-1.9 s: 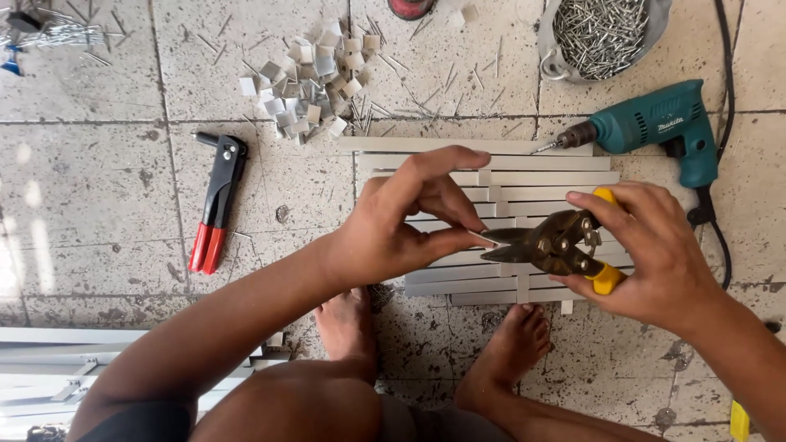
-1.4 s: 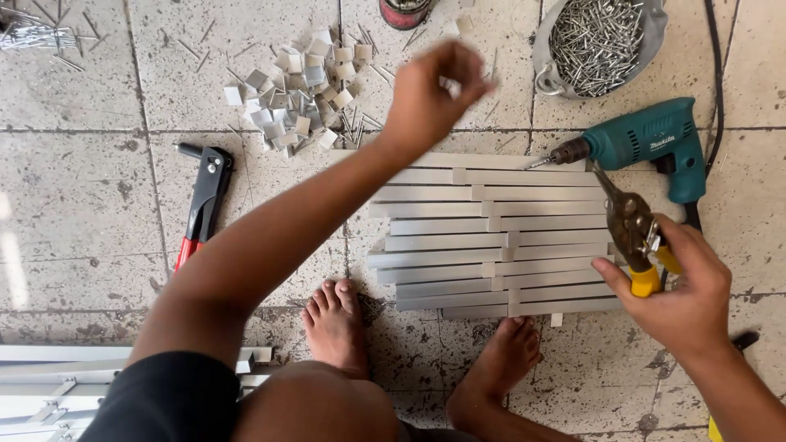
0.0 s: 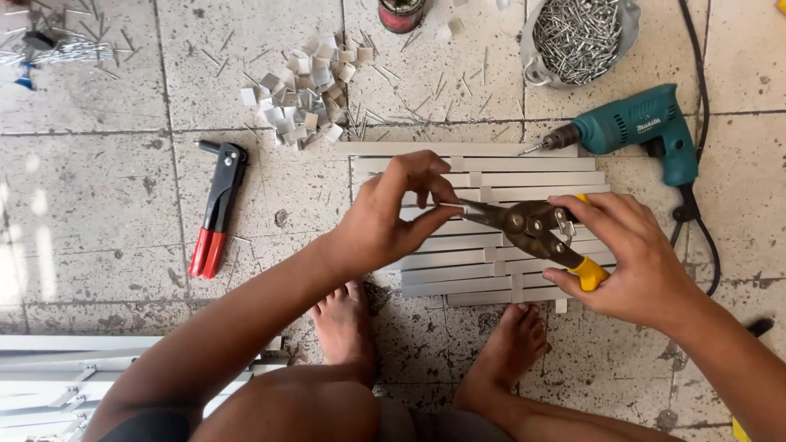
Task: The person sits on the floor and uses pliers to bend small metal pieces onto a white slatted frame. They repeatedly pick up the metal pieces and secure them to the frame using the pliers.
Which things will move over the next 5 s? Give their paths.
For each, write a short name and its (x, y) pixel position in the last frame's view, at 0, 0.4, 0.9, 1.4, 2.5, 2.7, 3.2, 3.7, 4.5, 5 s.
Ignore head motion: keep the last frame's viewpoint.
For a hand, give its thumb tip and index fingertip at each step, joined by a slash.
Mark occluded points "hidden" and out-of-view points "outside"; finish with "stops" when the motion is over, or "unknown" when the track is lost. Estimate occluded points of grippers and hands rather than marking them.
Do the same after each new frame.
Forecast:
yellow-handled tin snips: (538, 228) (545, 236) (546, 234) (556, 225) (575, 198) (541, 214) (535, 237) (537, 238) (533, 195) (553, 201)
small aluminium angle piece: (452, 206) (451, 229) (459, 224) (474, 203) hidden hidden hidden hidden hidden hidden
small aluminium angle piece: hidden hidden hidden hidden (392, 122) (449, 183) (465, 214) (471, 222) (462, 159) (447, 32)
left hand: (458, 214)/(443, 175) (459, 235)/(450, 202) (465, 229)/(451, 196) (481, 205)/(470, 173) (392, 123)/(384, 126) (449, 188)/(448, 160) (468, 220)/(463, 203) (469, 225)/(467, 204) (463, 160)/(460, 148) (395, 53)/(382, 33)
right hand: (549, 282)/(554, 201) (577, 250)/(569, 202) (567, 257)/(565, 194) (576, 239)/(573, 191) (566, 242)/(595, 176) (544, 272)/(564, 189) (535, 278)/(552, 208) (529, 278)/(549, 201) (530, 222)/(552, 173) (540, 248)/(561, 194)

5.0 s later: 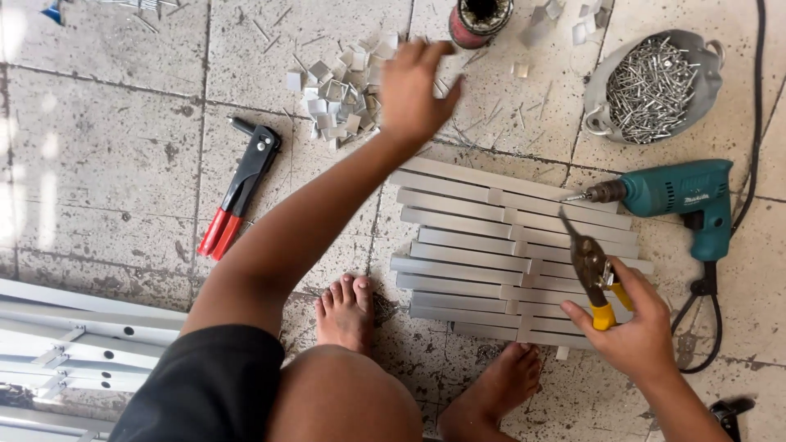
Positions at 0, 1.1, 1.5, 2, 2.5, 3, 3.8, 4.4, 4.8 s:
yellow-handled tin snips: (591, 266) (571, 276) (563, 295) (560, 310) (560, 280) (613, 269) (576, 283) (576, 278) (561, 277)
small aluminium angle piece: hidden (498, 238) (517, 284) (533, 320) (512, 274) hidden hidden hidden hidden
small aluminium angle piece: hidden hidden hidden hidden hidden hidden (427, 107) (489, 194) (508, 255)
left hand: (460, 78)/(453, 55) (491, 247)/(500, 224) (520, 292)/(517, 279) (534, 317)/(535, 308) (511, 275)/(513, 267) (510, 92)/(528, 55) (435, 110)/(434, 109) (486, 204)/(501, 181) (514, 269)/(511, 257)
right hand: (568, 311)/(600, 261) (562, 320)/(606, 257) (560, 346)/(592, 271) (542, 347)/(576, 280) (560, 302)/(586, 263) (582, 311)/(612, 267) (565, 330)/(593, 270) (565, 333)/(598, 265) (563, 343)/(591, 257)

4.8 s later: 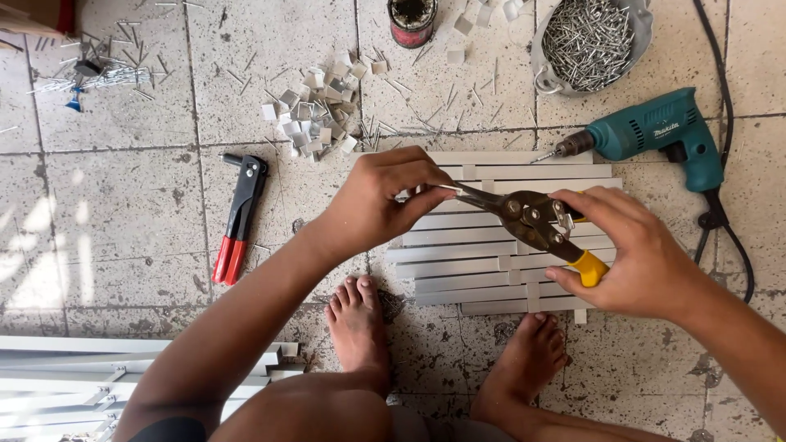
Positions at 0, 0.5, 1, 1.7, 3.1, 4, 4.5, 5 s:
yellow-handled tin snips: (534, 220) (534, 220) (569, 223) (553, 228) (533, 216) (572, 202) (562, 212) (531, 219)
small aluminium angle piece: (450, 189) (446, 200) (469, 56) hidden hidden hidden hidden hidden
small aluminium angle piece: hidden hidden hidden (382, 84) (432, 189) (437, 55) hidden hidden
small aluminium angle piece: hidden hidden hidden hidden hidden hidden (353, 75) (454, 172)
left hand: (456, 200)/(455, 192) (451, 209)/(450, 202) (476, 68)/(462, 65) (380, 80)/(390, 78) (441, 195)/(444, 139) (432, 61)/(438, 44) (361, 75)/(364, 67) (455, 180)/(452, 170)
right hand: (552, 284)/(556, 193) (571, 248)/(564, 201) (584, 267)/(593, 212) (569, 274)/(578, 216) (561, 247)/(554, 184) (570, 249)/(586, 205) (565, 259)/(585, 208) (532, 279)/(552, 194)

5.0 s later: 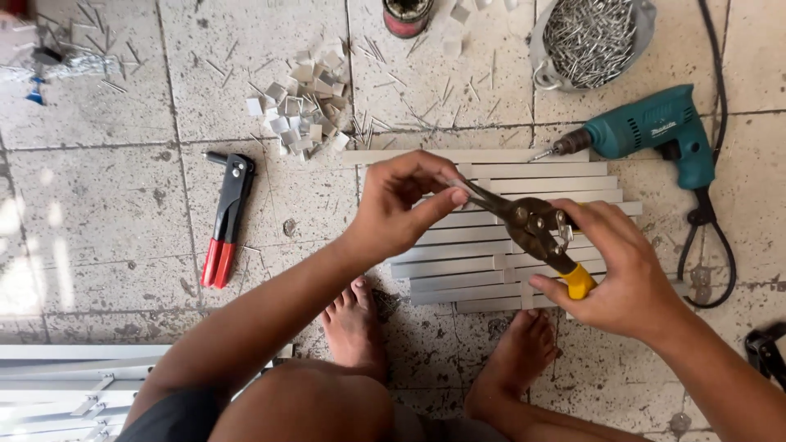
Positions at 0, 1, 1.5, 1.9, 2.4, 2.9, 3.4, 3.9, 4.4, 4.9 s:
yellow-handled tin snips: (534, 228) (568, 216) (557, 224) (538, 221) (549, 216) (570, 201) (562, 212) (568, 210) (597, 232) (586, 220)
small aluminium angle piece: (462, 188) (436, 119) hidden hidden hidden hidden hidden hidden hidden hidden
small aluminium angle piece: hidden hidden (334, 55) (342, 66) (407, 112) (480, 170) (469, 188) (479, 196) (470, 57) hidden
left hand: (463, 196)/(460, 187) (457, 112)/(452, 110) (335, 56)/(334, 39) (337, 70)/(342, 56) (423, 106)/(436, 104) (487, 181)/(478, 130) (475, 199)/(469, 160) (480, 202)/(477, 162) (458, 74)/(455, 53) (302, 77)/(297, 67)
right hand: (534, 288)/(556, 204) (551, 273)/(567, 217) (552, 275)/(568, 217) (537, 273)/(551, 213) (546, 269)/(568, 195) (583, 260)/(598, 168) (582, 254)/(593, 180) (594, 232)/(595, 181) (599, 273)/(616, 222) (586, 264)/(607, 212)

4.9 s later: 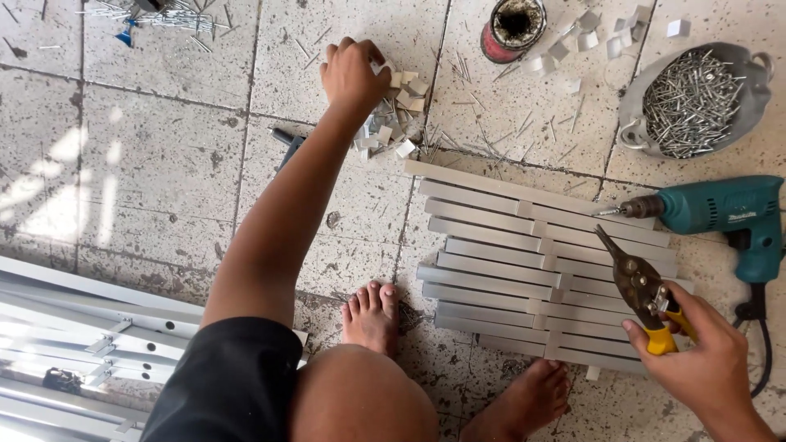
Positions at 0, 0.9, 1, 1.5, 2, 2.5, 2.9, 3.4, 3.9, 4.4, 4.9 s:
yellow-handled tin snips: (640, 287) (613, 312) (613, 310) (605, 303) (604, 284) (610, 275) (642, 263) (613, 277) (609, 290) (599, 289) (592, 293)
small aluminium angle piece: (382, 70) (550, 293) (546, 297) (544, 290) (543, 261) (561, 239) (548, 153) hidden hidden hidden hidden
small aluminium angle piece: hidden hidden hidden hidden hidden hidden hidden hidden (421, 75) (502, 224) (531, 270)
left hand: (382, 73)/(379, 62) (550, 297)/(569, 274) (547, 302)/(567, 276) (545, 293)/(561, 272) (544, 267)/(558, 234) (557, 242)/(570, 205) (553, 151)/(559, 150) (423, 98)/(411, 75) (426, 93)/(416, 90) (501, 224)/(503, 201) (527, 270)/(536, 233)
right hand: (629, 332)/(664, 286) (618, 343)/(638, 284) (625, 336)/(642, 288) (599, 332)/(631, 275) (592, 321)/(627, 250) (601, 316)/(634, 238) (625, 301)/(667, 254) (606, 326)/(640, 267) (600, 340)/(638, 281) (587, 345)/(628, 271) (592, 346)/(620, 271)

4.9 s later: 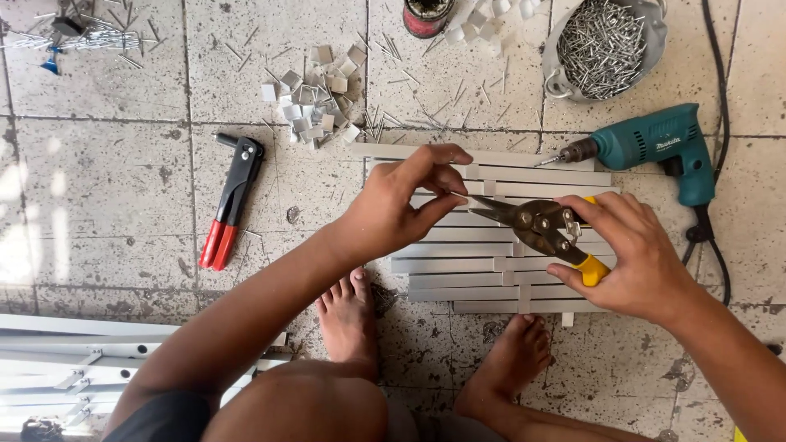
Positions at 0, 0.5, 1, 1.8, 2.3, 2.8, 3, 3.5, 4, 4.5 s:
yellow-handled tin snips: (543, 227) (548, 222) (573, 225) (555, 223) (524, 228) (537, 222) (557, 206) (556, 223) (545, 227) (510, 231)
small aluminium angle piece: hidden hidden hidden (384, 151) (452, 196) (444, 189) (435, 154) hidden hidden hidden
small aluminium angle piece: hidden hidden hidden hidden hidden hidden hidden hidden (335, 124) (431, 204)
left hand: (465, 203)/(463, 162) (462, 194)/(464, 154) (454, 83)/(456, 68) (394, 147)/(401, 140) (453, 200)/(440, 161) (443, 192)/(430, 152) (439, 160)/(435, 138) (400, 66)/(406, 49) (348, 139)/(349, 132) (437, 210)/(436, 174)
right hand: (552, 278)/(563, 199) (571, 248)/(575, 205) (571, 271)/(592, 227) (557, 274)/(579, 209) (532, 286)/(541, 201) (571, 242)/(562, 202) (575, 243)/(574, 203) (576, 265)/(571, 222) (567, 272)/(565, 223) (540, 279)/(534, 208)

